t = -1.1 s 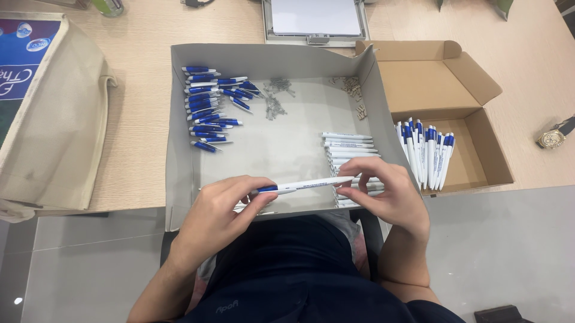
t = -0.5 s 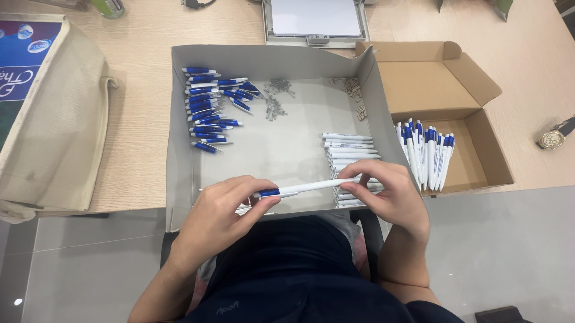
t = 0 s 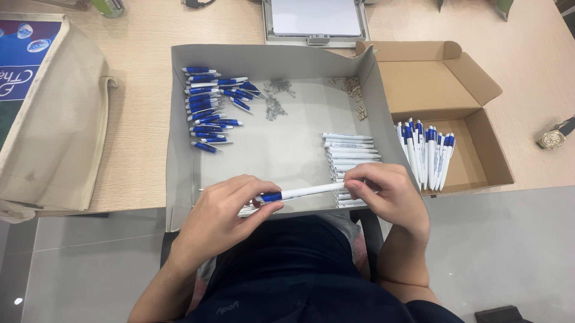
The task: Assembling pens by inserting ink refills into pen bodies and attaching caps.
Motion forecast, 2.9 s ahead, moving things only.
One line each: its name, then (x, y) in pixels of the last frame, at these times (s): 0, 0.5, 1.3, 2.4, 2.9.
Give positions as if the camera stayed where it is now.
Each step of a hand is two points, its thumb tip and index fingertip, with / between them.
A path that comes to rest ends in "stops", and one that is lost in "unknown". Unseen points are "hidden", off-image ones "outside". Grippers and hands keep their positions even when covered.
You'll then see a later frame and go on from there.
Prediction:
white pen with blue grip: (305, 191) (307, 193) (305, 196) (391, 130) (425, 131)
left hand: (277, 205)/(282, 192) (276, 206)/(282, 193) (275, 201)/(282, 196) (261, 206)/(255, 170) (238, 193)/(232, 180)
right hand: (348, 178)/(342, 186) (349, 178)/(345, 194) (339, 191)/(346, 202) (419, 157)/(410, 153) (445, 151)/(439, 152)

